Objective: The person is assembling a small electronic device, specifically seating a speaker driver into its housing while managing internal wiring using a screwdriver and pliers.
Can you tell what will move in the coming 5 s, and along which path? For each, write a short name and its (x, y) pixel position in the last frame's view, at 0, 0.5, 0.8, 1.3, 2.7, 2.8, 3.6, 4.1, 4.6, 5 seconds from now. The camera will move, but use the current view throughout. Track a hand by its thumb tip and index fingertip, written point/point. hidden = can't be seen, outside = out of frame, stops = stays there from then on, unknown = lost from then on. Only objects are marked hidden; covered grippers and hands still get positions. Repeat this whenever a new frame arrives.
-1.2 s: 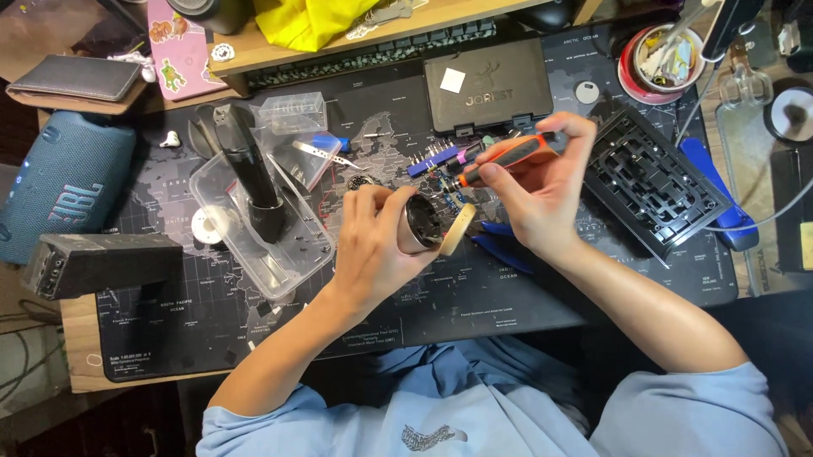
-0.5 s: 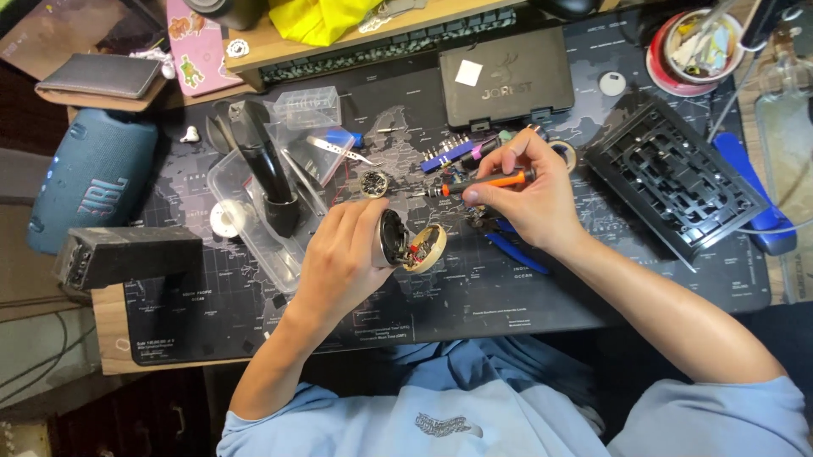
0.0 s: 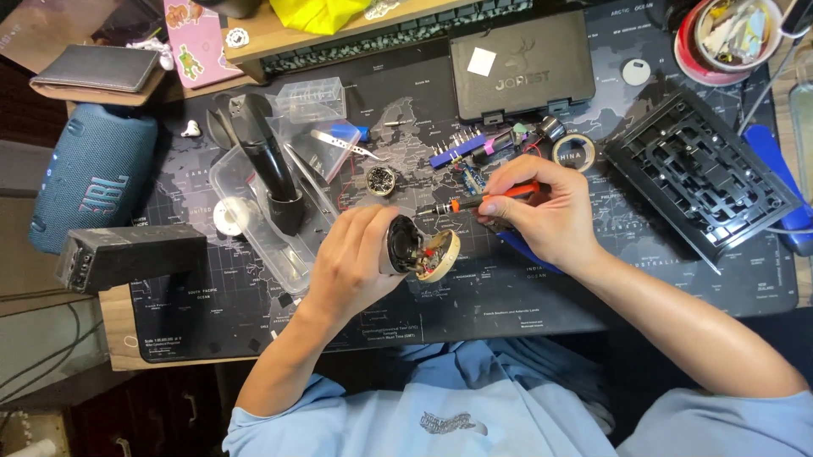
orange and black screwdriver: (493, 199) (485, 206) (478, 208) (479, 209) (483, 216) (484, 215) (486, 229) stops
cylindrical speaker housing with wired cream cap: (408, 248) (411, 248) (411, 249) (411, 248) (414, 253) (416, 254) (422, 263) stops
left hand: (410, 239)/(399, 209) (423, 245)/(400, 210) (420, 246)/(402, 211) (422, 249)/(401, 215) (427, 253)/(405, 219) (428, 253)/(407, 220) (426, 258)/(419, 228) (421, 253)/(420, 229) (422, 263)/(419, 225) (428, 267)/(421, 227)
right hand: (476, 202)/(494, 190) (471, 215)/(482, 202) (467, 217)/(479, 204) (466, 216)/(481, 203) (466, 220)/(483, 211) (465, 220)/(482, 210) (480, 236)/(478, 227) stops

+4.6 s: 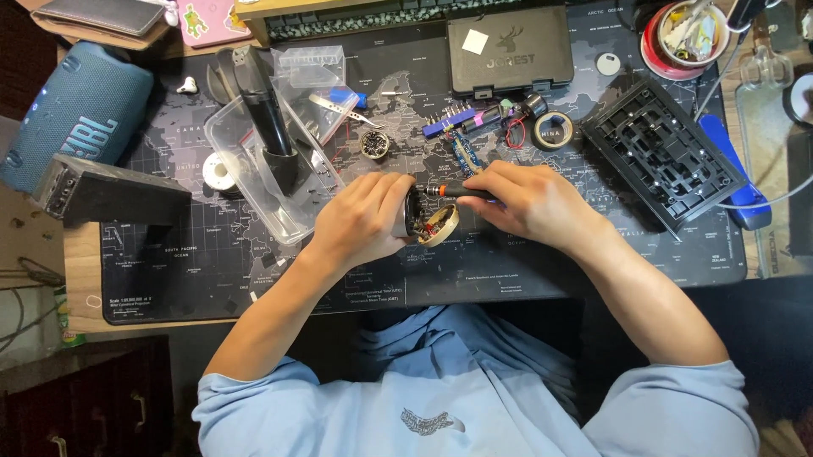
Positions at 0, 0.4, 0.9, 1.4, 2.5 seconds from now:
left hand: (411, 221)/(412, 178) (417, 225)/(414, 182) (418, 234)/(414, 185) stops

